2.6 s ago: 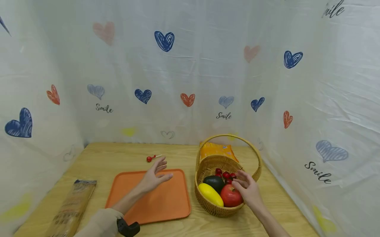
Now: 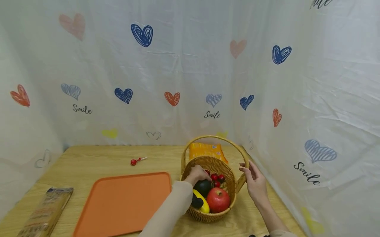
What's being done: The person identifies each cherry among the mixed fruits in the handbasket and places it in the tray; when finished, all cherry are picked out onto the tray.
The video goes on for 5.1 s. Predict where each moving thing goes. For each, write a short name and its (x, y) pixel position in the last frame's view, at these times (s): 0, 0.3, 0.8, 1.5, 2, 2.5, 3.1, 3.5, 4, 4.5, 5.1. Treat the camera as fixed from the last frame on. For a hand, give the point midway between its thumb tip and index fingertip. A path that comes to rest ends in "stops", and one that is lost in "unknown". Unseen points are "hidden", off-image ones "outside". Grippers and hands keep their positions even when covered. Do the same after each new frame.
red cherry: (207, 172) (208, 171) (202, 171) (169, 169) (159, 174) (157, 178) stops
left hand: (209, 181) (208, 174) (204, 175) (169, 170) (158, 175) (158, 173) (188, 174) (201, 170) (206, 167) (209, 167) (208, 172)

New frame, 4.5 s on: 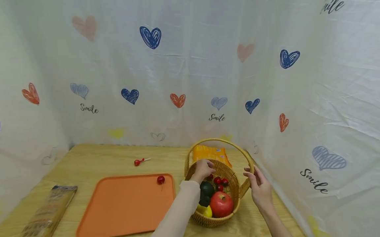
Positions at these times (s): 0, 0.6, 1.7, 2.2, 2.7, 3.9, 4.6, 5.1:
red cherry: (210, 176) hidden (199, 177) (156, 165) (140, 172) (139, 183) stops
left hand: (214, 170) (213, 175) (202, 179) (157, 168) (141, 174) (185, 174) (218, 177) (218, 171)

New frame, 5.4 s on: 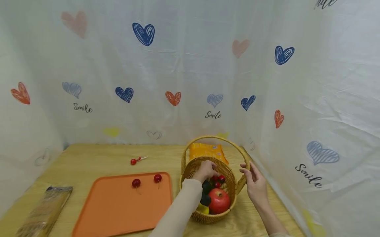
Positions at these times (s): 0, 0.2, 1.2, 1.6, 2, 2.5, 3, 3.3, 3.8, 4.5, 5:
red cherry: (215, 178) (214, 176) (211, 167) (194, 179) (164, 170) (131, 172) (107, 181) stops
left hand: (218, 174) (217, 179) (213, 169) (195, 181) (165, 172) (130, 171) (107, 182) (111, 177) (144, 164) (187, 169) (211, 171)

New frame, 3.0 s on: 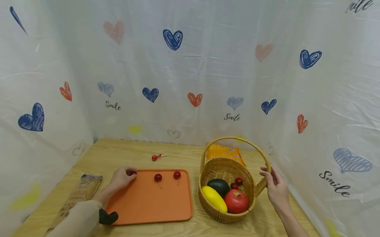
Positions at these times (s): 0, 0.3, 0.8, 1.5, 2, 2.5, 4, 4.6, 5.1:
red cherry: (235, 186) (235, 186) (235, 186) (235, 186) (235, 186) (235, 186) hidden (227, 174) (215, 174)
left hand: (133, 175) (136, 171) (168, 160) (208, 168) (231, 171) (244, 175) (239, 186) (231, 178) (216, 177)

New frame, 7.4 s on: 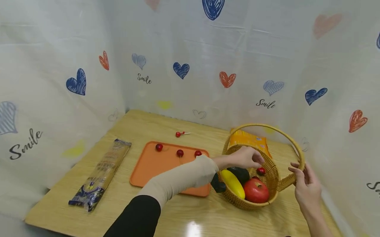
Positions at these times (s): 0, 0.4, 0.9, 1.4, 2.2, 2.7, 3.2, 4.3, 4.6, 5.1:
red cherry: hidden hidden hidden hidden (244, 169) (197, 157) (179, 170) hidden hidden (175, 174)
left hand: (262, 167) (266, 169) (262, 179) (262, 179) (243, 170) (197, 160) (179, 172) (234, 166) (245, 166) (262, 170)

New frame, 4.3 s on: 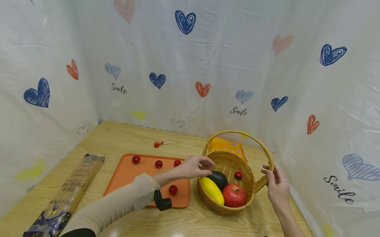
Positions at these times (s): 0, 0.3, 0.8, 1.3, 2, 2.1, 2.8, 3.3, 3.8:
red cherry: (238, 175) (238, 175) (238, 175) (238, 175) (237, 171) (236, 171) (235, 167) (201, 167) hidden
left hand: (212, 172) (223, 171) (238, 174) (243, 174) (240, 183) (242, 182) (239, 174) (205, 171) unknown

